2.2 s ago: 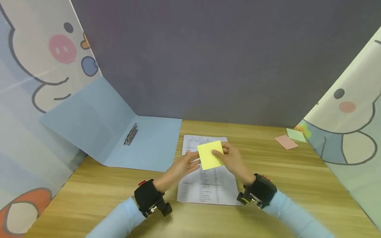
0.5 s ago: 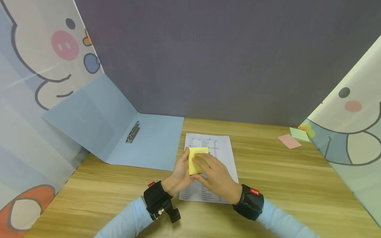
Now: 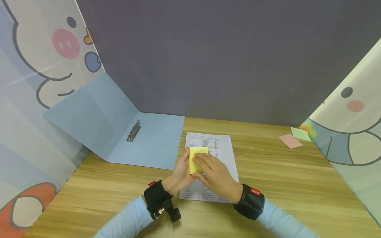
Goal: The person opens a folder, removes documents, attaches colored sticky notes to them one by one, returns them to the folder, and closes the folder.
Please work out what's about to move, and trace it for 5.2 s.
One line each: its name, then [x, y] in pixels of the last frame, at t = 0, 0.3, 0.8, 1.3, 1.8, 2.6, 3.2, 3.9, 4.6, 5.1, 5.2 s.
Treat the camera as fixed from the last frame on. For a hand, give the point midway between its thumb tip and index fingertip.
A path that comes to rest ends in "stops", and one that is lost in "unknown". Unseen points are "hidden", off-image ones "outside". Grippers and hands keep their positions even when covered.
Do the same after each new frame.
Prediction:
yellow sticky note pad: [198, 160] [198, 160] [199, 161] [200, 162] [202, 160] [201, 166] [202, 164] [205, 164] [207, 163] stops
single yellow sticky note: hidden hidden hidden hidden hidden [203, 156] [205, 155] [210, 155] [217, 153] [222, 151] [223, 150]
left hand: [196, 149] [196, 148] [195, 148] [197, 150] [198, 149] [198, 152] [195, 148] [199, 149] [202, 147] stops
right hand: [192, 170] [192, 172] [194, 173] [197, 171] [202, 165] [211, 164] [208, 164] [215, 166] [223, 163] [227, 161] [228, 160]

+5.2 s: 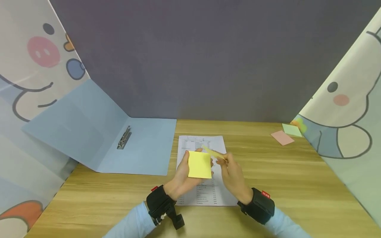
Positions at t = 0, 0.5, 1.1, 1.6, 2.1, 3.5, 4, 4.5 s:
yellow sticky note pad: [199, 165] [196, 158] [184, 124] [190, 126] stops
single yellow sticky note: [214, 153] [217, 153] [220, 151] [224, 150] [220, 149] [203, 164] [201, 166] [203, 168]
left hand: [193, 150] [197, 156] [180, 130] [182, 129] [185, 126] [192, 163] [190, 158] [193, 160]
right hand: [220, 163] [223, 161] [227, 160] [231, 159] [227, 156] [213, 156] [212, 159] [212, 161]

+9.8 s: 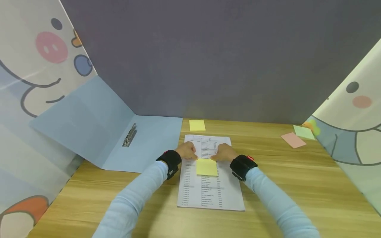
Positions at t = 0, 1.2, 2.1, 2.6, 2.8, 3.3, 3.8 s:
left hand: [195, 158] [199, 158] [196, 159] [198, 163] [196, 164] [197, 166] [205, 192]
right hand: [215, 159] [212, 158] [216, 161] [213, 162] [217, 164] [218, 158] [247, 172]

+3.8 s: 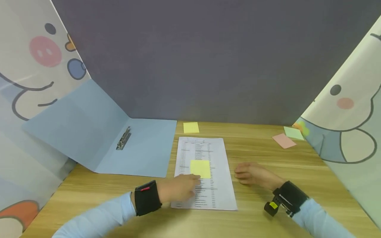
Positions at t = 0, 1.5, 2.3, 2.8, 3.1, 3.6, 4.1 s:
left hand: [198, 192] [200, 208] [206, 214] [205, 211] [204, 211] [201, 211] [206, 203]
right hand: [239, 172] [233, 205] [229, 204] [230, 200] [228, 207] [226, 202] [233, 211]

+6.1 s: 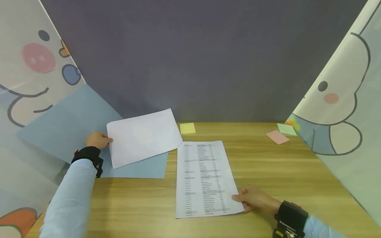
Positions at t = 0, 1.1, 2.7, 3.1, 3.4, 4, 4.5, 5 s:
pink sticky note: [277, 138] [277, 138] [276, 135] [274, 134] [273, 133] [275, 131] [250, 129] [208, 168]
left hand: [104, 142] [119, 142] [163, 181] [166, 180] [166, 179] [166, 179] [180, 173] [203, 170]
right hand: [236, 205] [239, 202] [286, 142] unknown

